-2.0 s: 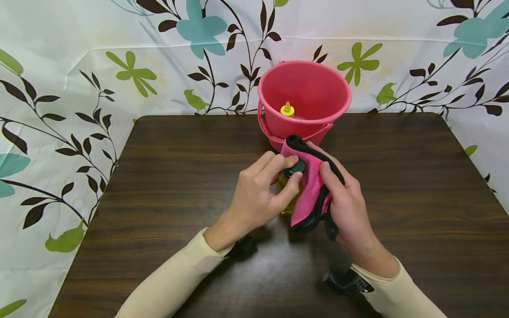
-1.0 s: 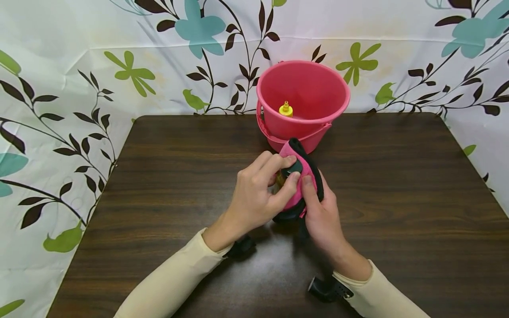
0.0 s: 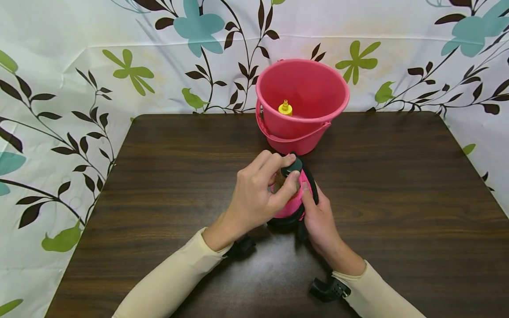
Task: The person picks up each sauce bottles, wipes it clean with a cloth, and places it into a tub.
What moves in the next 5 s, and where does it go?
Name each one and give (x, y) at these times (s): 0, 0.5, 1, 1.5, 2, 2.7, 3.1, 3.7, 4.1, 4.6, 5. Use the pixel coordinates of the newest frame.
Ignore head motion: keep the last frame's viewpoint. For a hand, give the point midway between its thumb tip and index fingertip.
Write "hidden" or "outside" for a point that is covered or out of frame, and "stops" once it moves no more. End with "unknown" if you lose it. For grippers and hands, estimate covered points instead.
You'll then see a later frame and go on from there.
pink cloth with black trim: (297, 196) (293, 203) (291, 207) (293, 206) (299, 199) (313, 172) (319, 166) (319, 175) (313, 181) (306, 182) (305, 184)
right hand: (291, 179) (288, 180) (287, 177) (287, 174) (291, 169) (313, 152) (325, 149) (322, 156) (314, 153) (296, 163) (296, 163)

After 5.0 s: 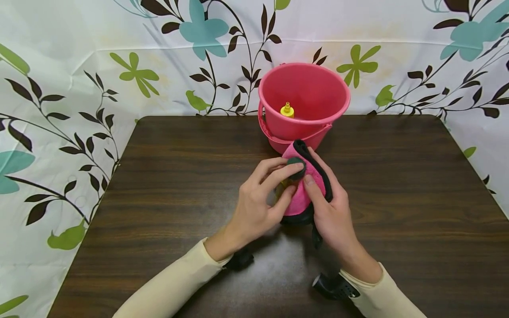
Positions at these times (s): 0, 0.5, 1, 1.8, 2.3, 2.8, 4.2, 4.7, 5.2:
pink cloth with black trim: (306, 184) (304, 191) (299, 203) (297, 203) (308, 177) (331, 155) (307, 177) (305, 174) (302, 174)
right hand: (298, 163) (297, 172) (294, 177) (291, 174) (306, 151) (339, 130) (303, 154) (294, 153) (293, 159)

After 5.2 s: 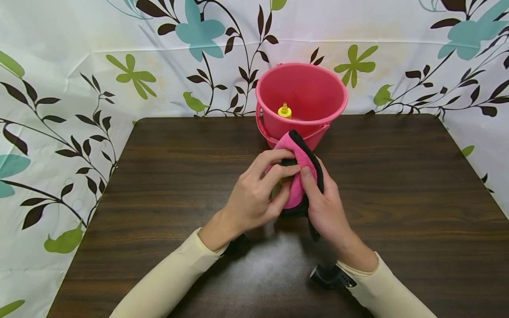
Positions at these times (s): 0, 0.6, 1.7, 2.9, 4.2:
pink cloth with black trim: (300, 175) (301, 181) (294, 204) (311, 170) (306, 175)
right hand: (290, 160) (292, 170) (289, 172) (316, 142) (294, 161)

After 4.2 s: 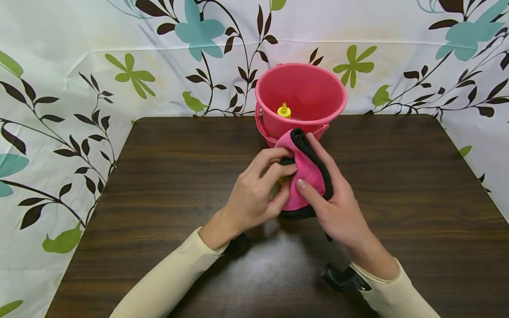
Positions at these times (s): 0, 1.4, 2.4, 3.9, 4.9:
pink cloth with black trim: (305, 174) (296, 199) (293, 204) (319, 178) (399, 187)
right hand: (294, 161) (287, 173) (288, 173) (319, 152) (405, 166)

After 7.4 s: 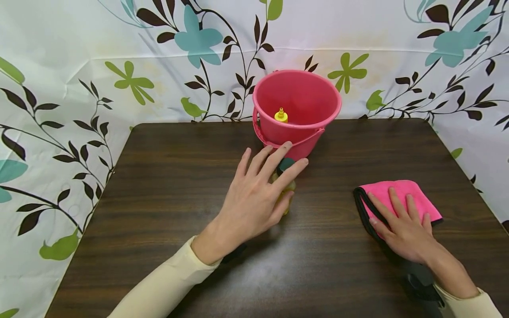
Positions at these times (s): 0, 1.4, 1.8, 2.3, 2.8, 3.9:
pink cloth with black trim: (396, 208) (387, 214) stops
right hand: (362, 205) (327, 102) (315, 101) (305, 108) (303, 115) (314, 121)

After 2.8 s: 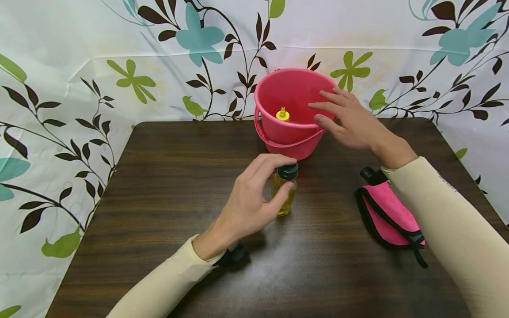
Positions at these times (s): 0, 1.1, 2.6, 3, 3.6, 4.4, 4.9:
yellow oil bottle with dark green cap: (285, 189) (285, 189) (271, 178) (272, 178) (267, 166) (258, 107) (262, 89)
left hand: (286, 174) (284, 173) (267, 163) (265, 162) (261, 145) (251, 63) unknown
right hand: (305, 115) (317, 120) stops

